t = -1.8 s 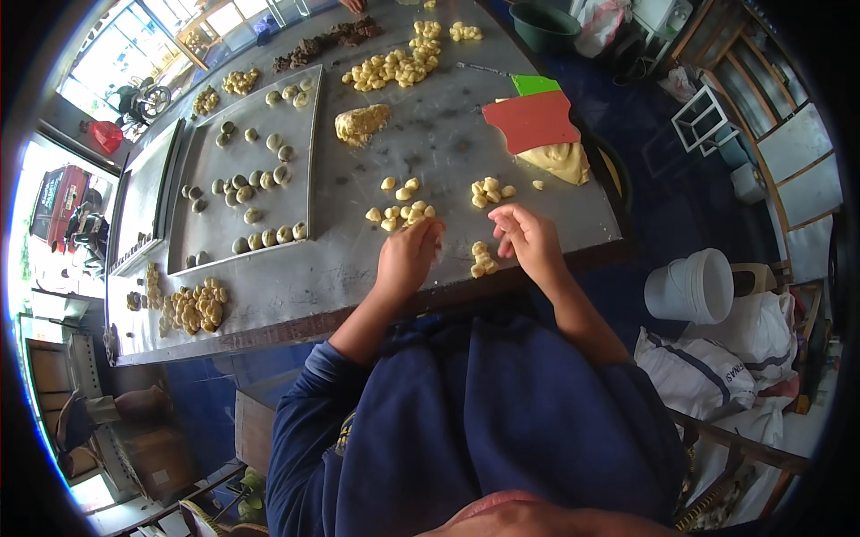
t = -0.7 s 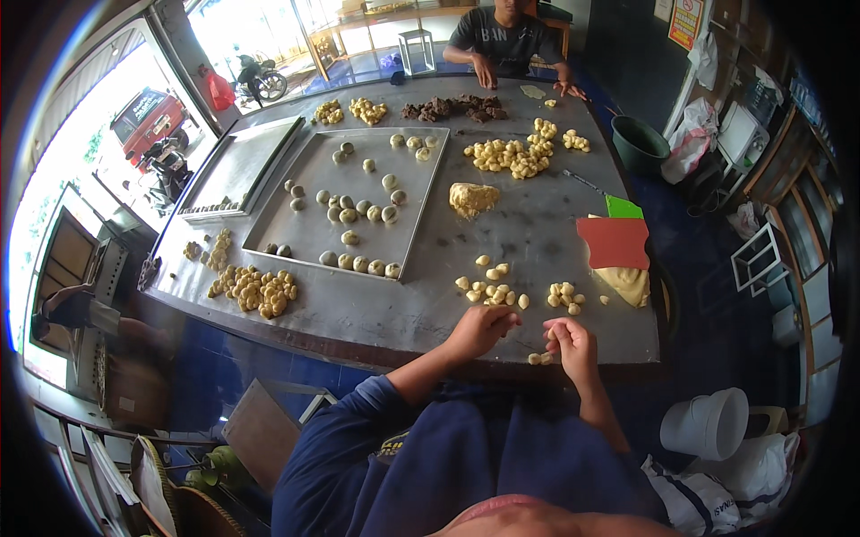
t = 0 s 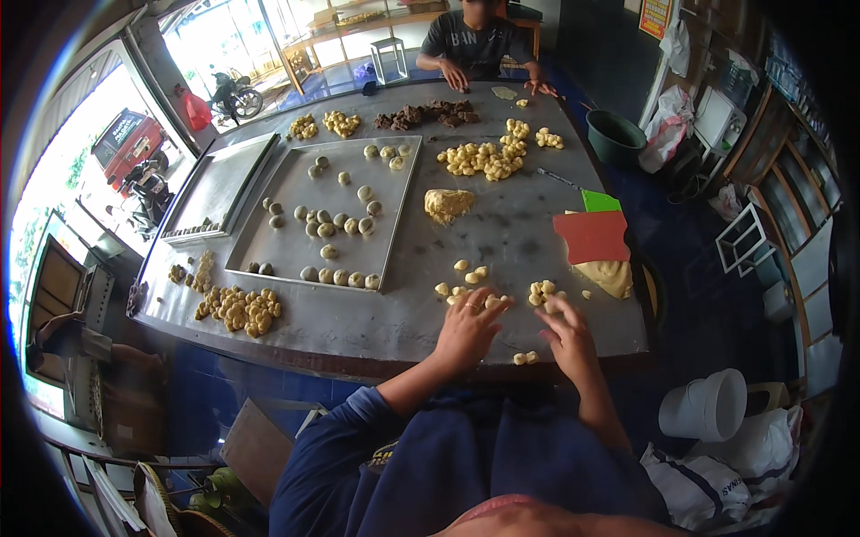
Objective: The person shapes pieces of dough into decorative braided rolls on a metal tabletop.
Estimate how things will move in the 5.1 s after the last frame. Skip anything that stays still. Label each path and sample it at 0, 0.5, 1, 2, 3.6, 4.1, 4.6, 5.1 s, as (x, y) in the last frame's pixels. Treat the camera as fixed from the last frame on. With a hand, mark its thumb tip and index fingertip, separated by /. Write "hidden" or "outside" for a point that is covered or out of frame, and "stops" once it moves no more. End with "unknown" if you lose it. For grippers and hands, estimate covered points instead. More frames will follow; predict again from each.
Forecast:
bunch of small yellow dough balls: (466, 285) (466, 285) (466, 285) (466, 285) (507, 209) (509, 264) (465, 325) (213, 248)
left hand: (501, 319)/(506, 303) (516, 363)/(516, 348) (493, 320)/(496, 322) (385, 333)/(385, 312) (367, 334)/(368, 325) (372, 342)/(371, 331) (381, 342)/(377, 331) (375, 337)/(372, 326)
right hand: (545, 328)/(543, 313) (536, 349)/(537, 337) (541, 327)/(537, 319) (541, 305)/(553, 266) (491, 200)/(495, 200) (531, 239)/(499, 244) (465, 294)/(444, 312) (237, 231)/(253, 232)

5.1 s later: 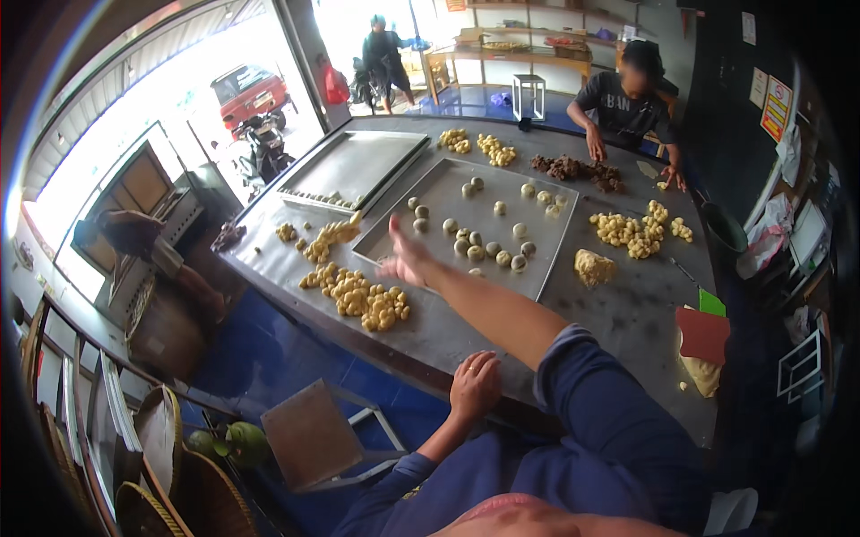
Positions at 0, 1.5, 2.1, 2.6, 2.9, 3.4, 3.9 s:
red dough scraper: (703, 334) (708, 350) (693, 343) (684, 350) (667, 351) (694, 323) (667, 281)
bunch of small yellow dough balls: (336, 234) (320, 251) stops
long strip of yellow dough: hidden hidden (680, 369) (664, 367) (658, 367) (653, 374) (653, 374)
left hand: (490, 374)/(491, 363) (470, 372)/(476, 362) (471, 378)/(479, 368) (478, 377)/(484, 368) (478, 373)/(483, 364) stops
right hand: (385, 229)/(390, 234) (712, 356)/(718, 360) (697, 344)/(705, 328) (687, 345)/(697, 329) (667, 338)/(675, 329) (695, 315)/(700, 307) (666, 286)/(675, 283)

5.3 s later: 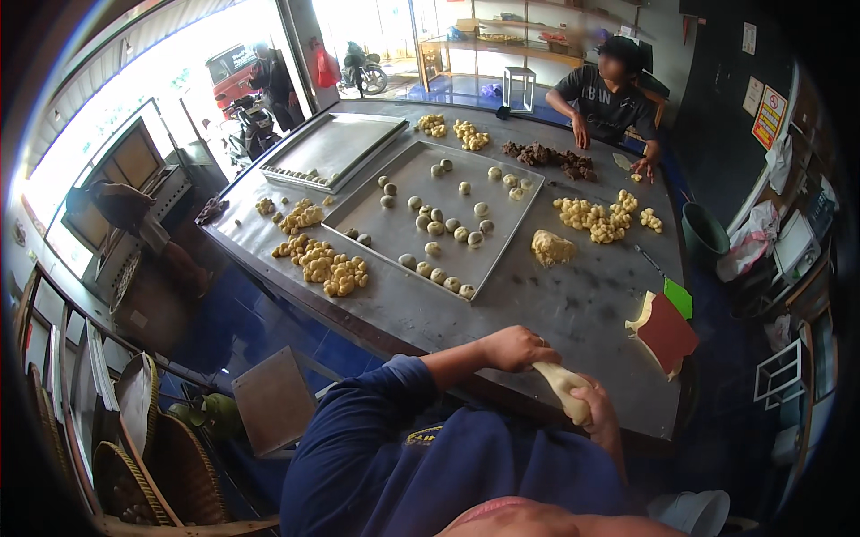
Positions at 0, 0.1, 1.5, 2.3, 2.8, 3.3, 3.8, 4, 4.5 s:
long strip of yellow dough: (560, 381) (564, 378) (537, 361) (530, 370) (544, 339) (526, 374) (534, 359) (526, 375) (505, 350)
left hand: (534, 365)/(557, 357) (534, 361)/(553, 355) (550, 389)/(560, 357) (546, 390)/(550, 354) (542, 320)/(537, 292) (526, 385)/(532, 345) (512, 348)/(515, 317) (467, 367)/(483, 348) (438, 332)/(449, 318)
right hand: (574, 392)/(566, 384) (582, 400)/(575, 392) (575, 380)/(572, 345) (534, 395)/(537, 369) (563, 344)/(582, 310) (530, 395)/(547, 362) (561, 376)/(578, 339) (576, 416)/(585, 383) (570, 387)/(572, 374)

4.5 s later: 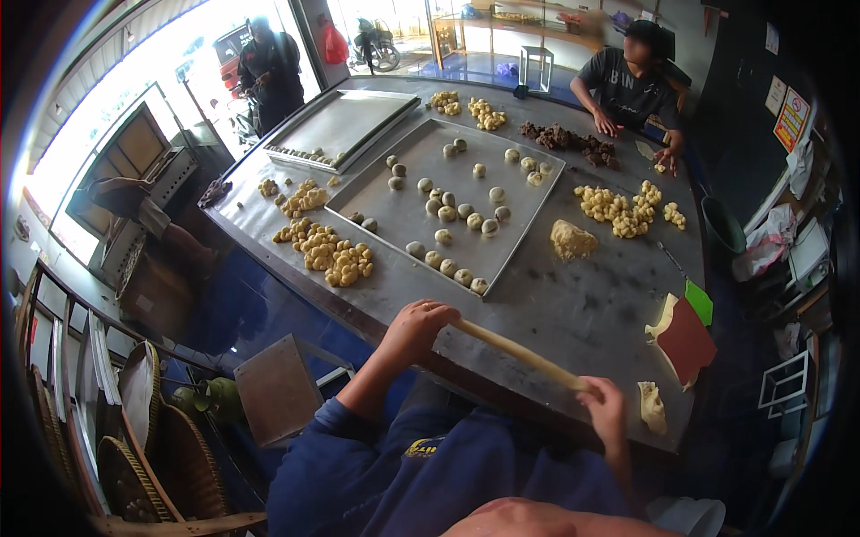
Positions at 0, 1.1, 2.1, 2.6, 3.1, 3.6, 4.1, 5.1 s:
long strip of yellow dough: (517, 352) (487, 352) (482, 349) (489, 354) (478, 348) (485, 351) (472, 346) (474, 348)
left hand: (446, 330)/(459, 315) (559, 375)/(564, 355) (541, 361)/(545, 341) (553, 365)/(554, 358) (536, 352)/(534, 338) (552, 369)/(561, 354) (535, 353)/(533, 339) (532, 359)/(532, 337)
right hand: (583, 393)/(586, 379) (559, 379)/(565, 362) (573, 364)/(578, 344) (558, 376)/(556, 369) (579, 369)/(586, 358) (555, 375)/(558, 366) (574, 379)/(577, 369) (569, 388)/(575, 375)

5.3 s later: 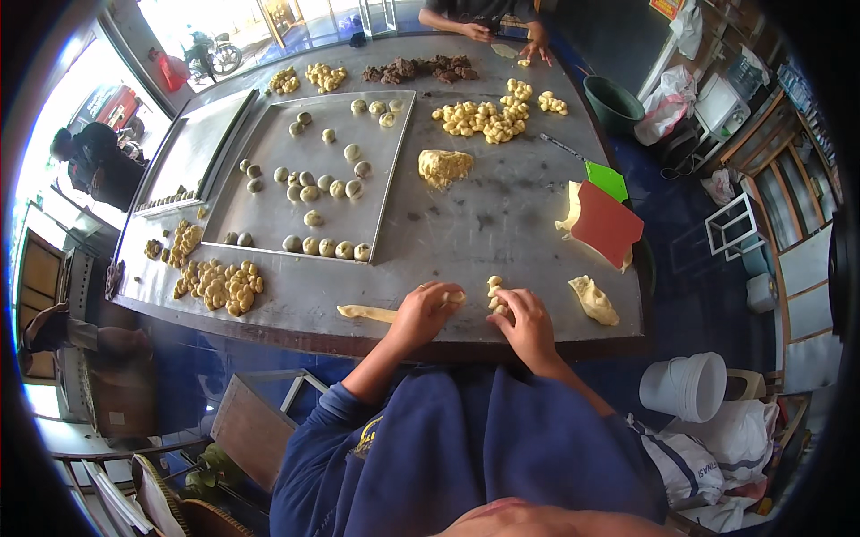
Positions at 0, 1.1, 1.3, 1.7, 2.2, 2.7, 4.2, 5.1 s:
long strip of yellow dough: (386, 315) (388, 317) (395, 318) (387, 317) (392, 317) (394, 316) (395, 318) (445, 293)
left hand: (450, 305)/(453, 282) (457, 308)/(463, 288) (474, 316)/(482, 302) (454, 293)/(449, 282) (462, 310)/(472, 288) (460, 292)/(458, 285) (457, 309)/(456, 290) (456, 295)/(447, 285)
right hand: (495, 315)/(495, 296) (494, 322)/(498, 304) (479, 322)/(478, 308) (499, 315)/(499, 311) (492, 325)/(493, 305) (503, 308)/(500, 303) (504, 290)/(499, 273) (515, 293)/(516, 280)

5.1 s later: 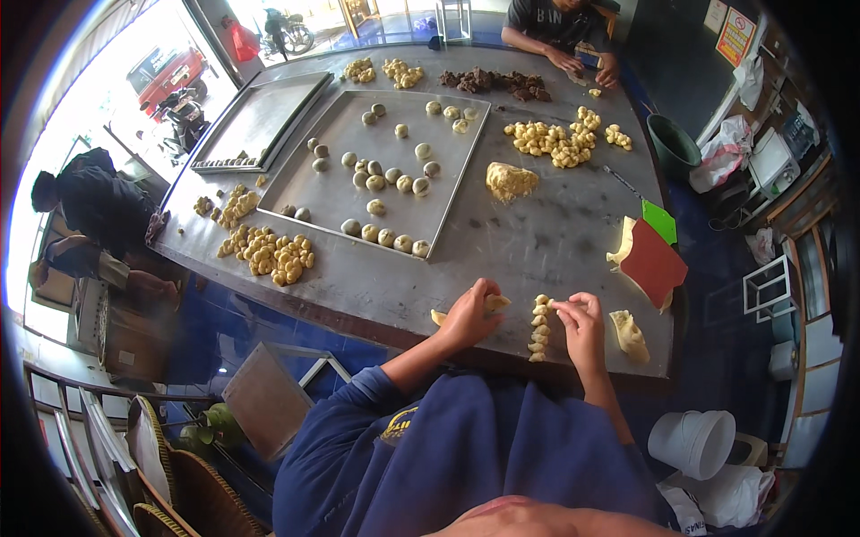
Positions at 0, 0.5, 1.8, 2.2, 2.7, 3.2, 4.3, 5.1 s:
long strip of yellow dough: (492, 302) (452, 320) hidden (509, 307) (523, 320) (492, 311) (495, 314) (490, 306)
left hand: (502, 307)/(496, 295) (517, 329)/(528, 311) (519, 312)/(520, 305) (512, 316)/(511, 300) (520, 334)/(530, 318) (499, 317)/(497, 304) (499, 319)/(499, 305) (495, 310)/(492, 301)
right hand: (558, 315)/(561, 302) (518, 335)/(519, 319) (545, 326)/(547, 324) (560, 334)/(563, 326) (530, 334)/(532, 327) (554, 347)/(558, 336) (549, 360)/(555, 338) (564, 312)/(565, 299)

